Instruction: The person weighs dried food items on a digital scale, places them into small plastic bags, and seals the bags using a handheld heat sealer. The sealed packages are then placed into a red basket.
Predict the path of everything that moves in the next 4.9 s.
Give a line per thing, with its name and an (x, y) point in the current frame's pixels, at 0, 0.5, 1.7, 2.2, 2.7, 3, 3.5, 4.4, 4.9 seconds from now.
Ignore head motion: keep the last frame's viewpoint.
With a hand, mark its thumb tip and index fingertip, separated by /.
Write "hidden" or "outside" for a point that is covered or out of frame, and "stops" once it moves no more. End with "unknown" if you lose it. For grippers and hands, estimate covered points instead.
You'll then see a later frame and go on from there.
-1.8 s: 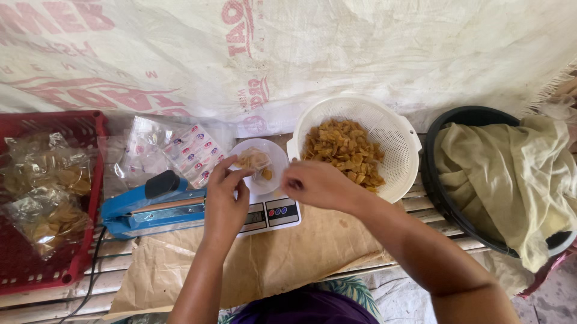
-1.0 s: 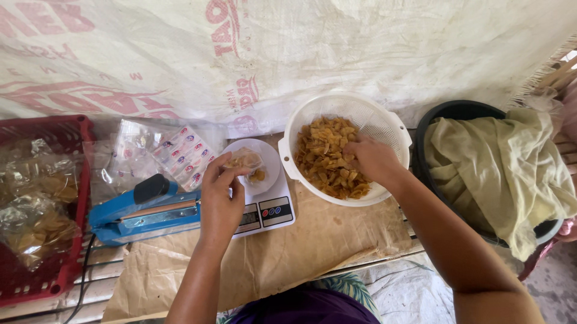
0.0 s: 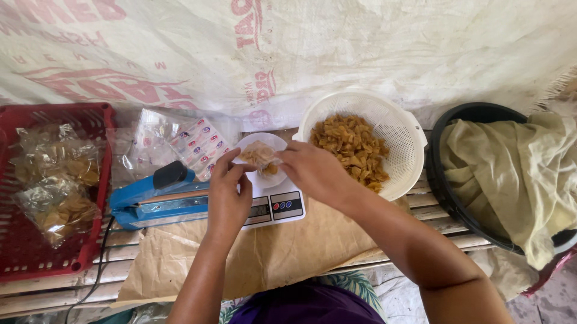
right hand: (283, 166)/(279, 158) (360, 163)/(351, 155) (339, 161)/(337, 160) (340, 172)/(337, 141) (357, 142)/(358, 126) (348, 135)/(344, 129) (316, 144)/(316, 139) (309, 148)/(318, 147) (366, 130)/(353, 122)

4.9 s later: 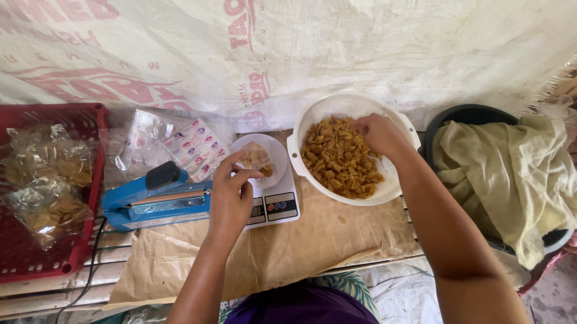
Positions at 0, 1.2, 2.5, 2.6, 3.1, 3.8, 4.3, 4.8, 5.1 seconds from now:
small clear plastic bag of dried chips: (255, 160) (258, 162) (254, 161) (253, 160) (261, 163) (263, 168) (264, 168) (261, 170) (257, 169)
left hand: (245, 186)/(259, 174) (235, 179)/(244, 165) (234, 181)/(244, 166) (234, 180)/(245, 165) (253, 187)/(258, 174) (234, 177)/(238, 166) (228, 166)/(231, 151) (235, 171)/(237, 160) (229, 169)/(233, 155)
right hand: (364, 131)/(352, 124) (341, 142)/(338, 139) (314, 154)/(315, 148) (337, 138)/(334, 131) (307, 181)/(291, 175) (285, 166)/(293, 165) (283, 156)/(285, 157) (279, 164)/(285, 165) (281, 164)/(286, 167)

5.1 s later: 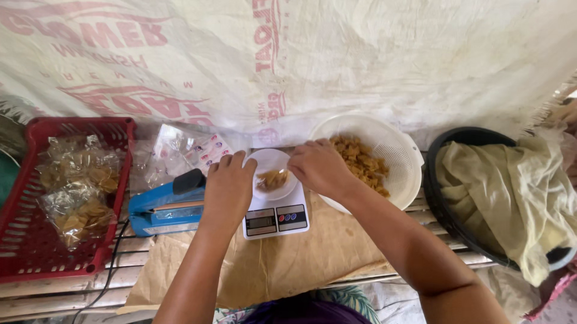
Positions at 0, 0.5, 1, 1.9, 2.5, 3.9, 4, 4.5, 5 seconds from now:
small clear plastic bag of dried chips: (271, 178) (275, 180) (278, 179) (270, 155) (270, 165) (283, 167) (281, 167) (286, 169) (290, 171)
left hand: (246, 177)/(251, 164) (247, 181)/(251, 171) (254, 171)/(253, 164) (293, 178)/(287, 164) (274, 175)/(275, 159) (264, 158)/(265, 147) (260, 157)/(262, 147) (257, 162)/(260, 150) (260, 145)/(262, 137)
right hand: (294, 175)/(298, 178) (296, 180)/(297, 182) (288, 170)/(291, 166) (292, 138)/(296, 136) (288, 146)/(284, 116) (302, 148)/(300, 141) (311, 145)/(306, 136) (305, 151)/(301, 151) (309, 154)/(304, 154)

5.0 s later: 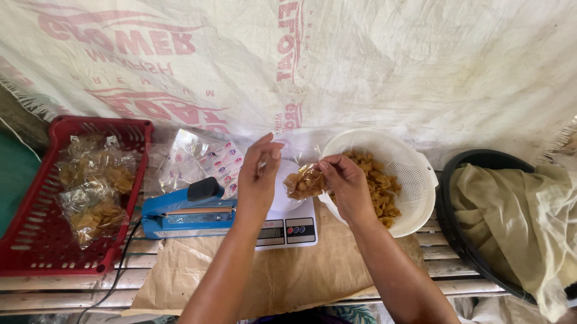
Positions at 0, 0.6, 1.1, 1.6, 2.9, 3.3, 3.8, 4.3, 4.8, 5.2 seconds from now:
small clear plastic bag of dried chips: (305, 180) (307, 178) (304, 179) (299, 181) (291, 171) (292, 173) (294, 175) (296, 178) stops
left hand: (278, 153)/(279, 145) (307, 159)/(303, 154) (173, 177)/(165, 172) unknown
right hand: (324, 164)/(319, 164) (319, 167)/(317, 166) (317, 168)/(315, 167) (317, 167)/(314, 165) (312, 156)/(306, 154) (313, 154)/(304, 154) (319, 153)/(305, 155) (320, 161)/(310, 159) (317, 171)/(316, 170) (313, 168)/(308, 157)

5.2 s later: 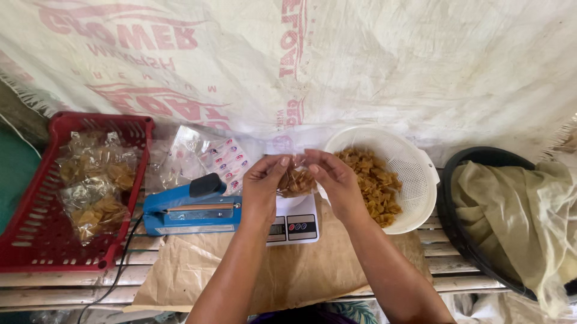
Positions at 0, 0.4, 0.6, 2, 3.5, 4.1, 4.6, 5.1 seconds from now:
small clear plastic bag of dried chips: (296, 178) (296, 178) (303, 178) (302, 185) (294, 199) (291, 197) (294, 198) (274, 204)
left hand: (284, 159)/(289, 156) (275, 152)/(292, 153) (266, 151)/(290, 154) (278, 184)/(278, 174) (282, 194)/(291, 187) (268, 182)/(280, 180) (269, 186)/(277, 182) (247, 193)/(254, 191)
right hand: (315, 164)/(310, 153) (318, 160)/(310, 156) (321, 155)/(314, 155) (317, 165)/(309, 162) (294, 172)/(289, 169) (305, 169)/(297, 165) (306, 172)/(297, 168) (281, 181)/(273, 181)

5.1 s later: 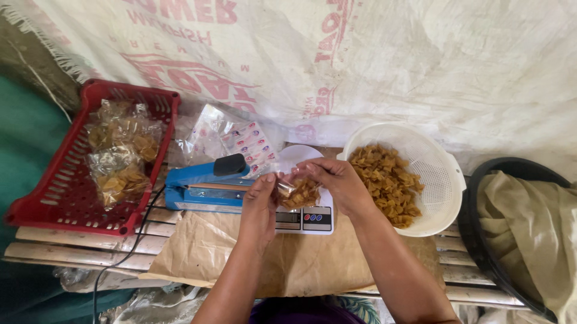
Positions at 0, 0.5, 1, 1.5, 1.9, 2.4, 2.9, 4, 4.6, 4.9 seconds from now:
small clear plastic bag of dried chips: (298, 191) (278, 199) (221, 184) (218, 183) (217, 183) (215, 182) (212, 182) stops
left hand: (273, 177)/(280, 175) (252, 182)/(258, 182) (203, 212)/(207, 200) (222, 208)/(218, 194) (212, 202)/(205, 193) (218, 200)/(203, 190) (219, 198)/(199, 183) (222, 199)/(189, 187) (219, 200)/(199, 188) (221, 198)/(200, 190)
right hand: (309, 168)/(299, 168) (284, 177)/(275, 178) (236, 179)/(225, 167) (247, 202)/(226, 195) (242, 203)/(221, 195) (246, 206)/(229, 191) (233, 201)/(214, 185) (216, 193)/(195, 183) (214, 194)/(193, 183) (222, 189)/(200, 179)

